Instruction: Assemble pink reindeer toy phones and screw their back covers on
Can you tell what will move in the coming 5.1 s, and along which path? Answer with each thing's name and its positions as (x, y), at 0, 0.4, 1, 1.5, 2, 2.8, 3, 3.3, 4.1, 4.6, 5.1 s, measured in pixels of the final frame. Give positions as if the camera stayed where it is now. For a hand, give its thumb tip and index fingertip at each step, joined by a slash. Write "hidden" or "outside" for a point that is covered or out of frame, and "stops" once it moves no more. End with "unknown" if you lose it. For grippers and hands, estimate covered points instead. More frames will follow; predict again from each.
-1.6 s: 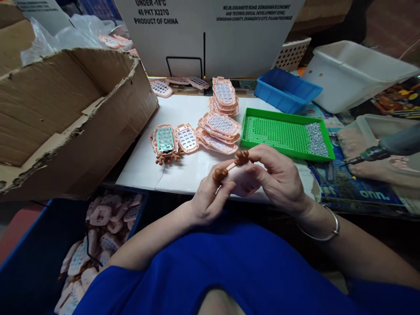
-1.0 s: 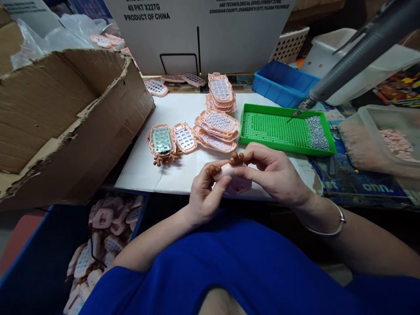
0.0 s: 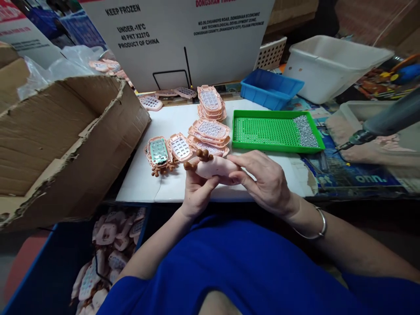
pink reindeer toy phone with brown antlers: (218, 169) (223, 167) (239, 155) (249, 185) (258, 172) stops
grey electric screwdriver: (390, 121) (390, 121) (390, 121) (390, 121) (357, 59) (351, 70) (352, 69) (352, 69) (344, 77) (325, 97) (341, 97)
left hand: (217, 178)/(202, 157) (223, 163)/(215, 147) (236, 170)/(235, 150) (263, 175)/(262, 168) (269, 160)/(259, 157) (268, 161)/(258, 158) (269, 161)/(257, 158) (270, 160)/(258, 157) (269, 161)/(256, 155) stops
right hand: (231, 175)/(224, 159) (225, 166)/(225, 159) (238, 161)/(236, 157) outside/(408, 49) (317, 75)/(308, 79) (305, 94)/(306, 90) (305, 93)/(308, 88) (304, 94)/(302, 90) (349, 67)/(331, 71) (322, 99)/(307, 93) (292, 119)/(292, 116)

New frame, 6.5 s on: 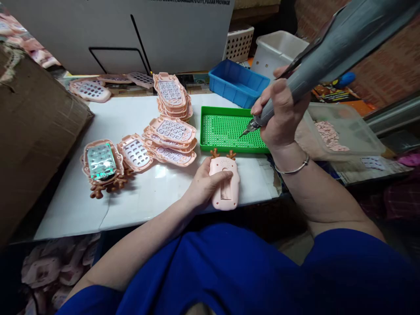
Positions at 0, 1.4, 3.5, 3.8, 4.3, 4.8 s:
pink reindeer toy phone with brown antlers: (224, 182) (225, 185) (218, 175) (219, 175) (218, 173) (218, 171)
grey electric screwdriver: (325, 57) (318, 86) hidden (388, 93) (304, 62) (351, 96)
left hand: (236, 171)/(223, 162) (235, 172)/(224, 163) (224, 171)/(226, 159) (228, 172)/(226, 158) (225, 171)/(227, 161) (220, 166)/(227, 161)
right hand: (278, 78)/(277, 77) (271, 101)/(254, 94) unknown

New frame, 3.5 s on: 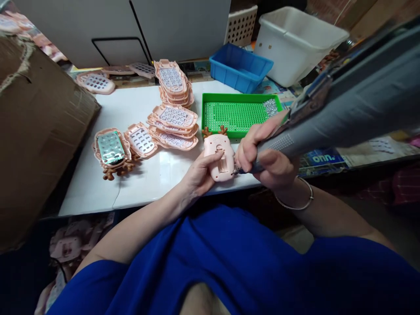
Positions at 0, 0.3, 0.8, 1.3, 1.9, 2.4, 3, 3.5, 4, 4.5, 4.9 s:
grey electric screwdriver: hidden (374, 44) (305, 34) (334, 48) (262, 122) (262, 124) (271, 118) (279, 115) hidden hidden hidden
left hand: (225, 152)/(226, 142) (228, 153)/(227, 141) (225, 153)/(228, 144) (221, 149)/(228, 144) (222, 150)/(225, 148) (221, 149)/(226, 146) (228, 161)/(227, 149) (224, 152)/(229, 141) (208, 141)/(226, 137) (216, 178)/(224, 139) (230, 175)/(225, 141)

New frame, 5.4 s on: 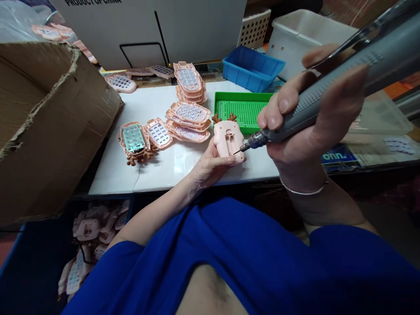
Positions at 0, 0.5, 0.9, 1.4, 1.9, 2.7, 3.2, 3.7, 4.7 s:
pink reindeer toy phone with brown antlers: (229, 142) (232, 141) (233, 140) (231, 142) (231, 143) (232, 143) (228, 137) (232, 146) (211, 144)
grey electric screwdriver: (358, 70) (351, 72) (351, 72) (349, 75) (333, 82) (331, 82) (299, 89) (366, 56) (359, 27)
left hand: (242, 161)/(234, 132) (247, 163)/(238, 132) (246, 162)/(241, 131) (229, 164)/(232, 132) (229, 158)/(233, 130) (233, 153)/(233, 126) (237, 152)/(228, 128) (236, 152)/(234, 138) (219, 150)/(212, 127)

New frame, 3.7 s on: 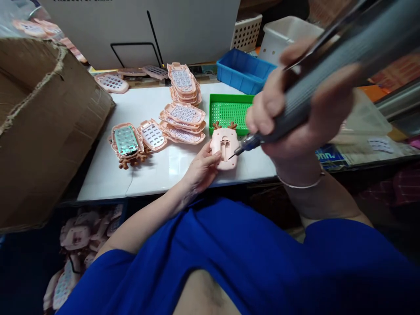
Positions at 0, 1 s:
pink reindeer toy phone with brown antlers: (224, 148) (204, 146)
grey electric screwdriver: (341, 66) (337, 37)
left hand: (229, 154)/(227, 139) (211, 152)/(205, 129)

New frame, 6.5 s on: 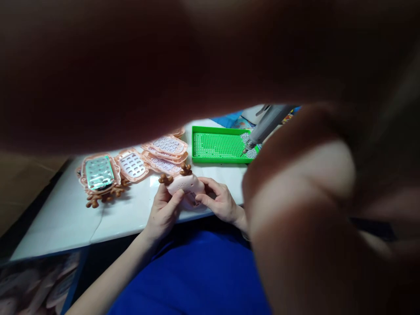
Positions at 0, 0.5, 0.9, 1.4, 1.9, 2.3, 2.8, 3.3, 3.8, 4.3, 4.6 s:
pink reindeer toy phone with brown antlers: (184, 187) (183, 186) (175, 186) (164, 193) (147, 205) (131, 209) (124, 229) outside hidden hidden hidden

